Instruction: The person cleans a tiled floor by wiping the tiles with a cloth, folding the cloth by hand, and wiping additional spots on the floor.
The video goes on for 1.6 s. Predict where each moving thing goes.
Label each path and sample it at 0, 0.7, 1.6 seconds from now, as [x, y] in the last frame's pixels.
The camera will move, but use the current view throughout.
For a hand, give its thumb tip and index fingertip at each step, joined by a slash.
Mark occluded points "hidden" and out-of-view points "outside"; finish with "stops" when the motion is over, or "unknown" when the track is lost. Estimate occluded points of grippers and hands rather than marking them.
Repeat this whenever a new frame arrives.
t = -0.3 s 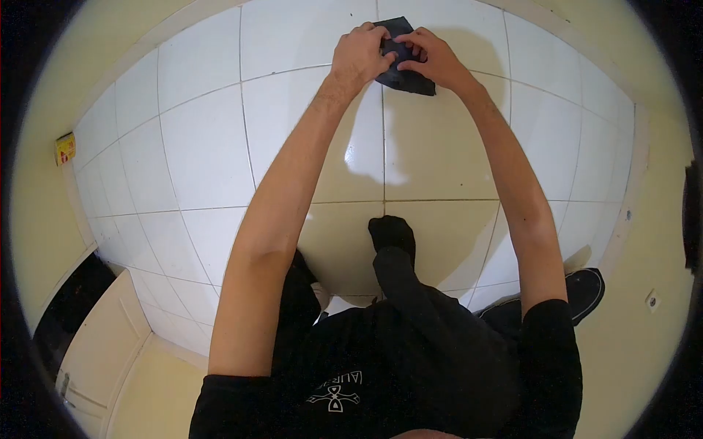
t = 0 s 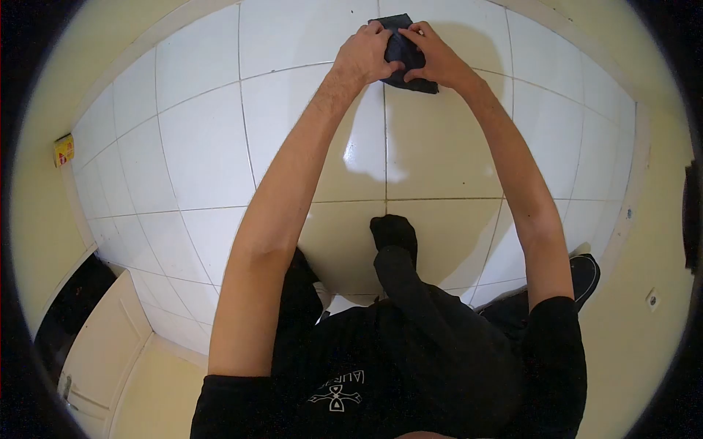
left hand: [391, 63]/[389, 35] [387, 44]/[387, 28] outside
right hand: [404, 73]/[396, 32] [404, 47]/[402, 28] outside

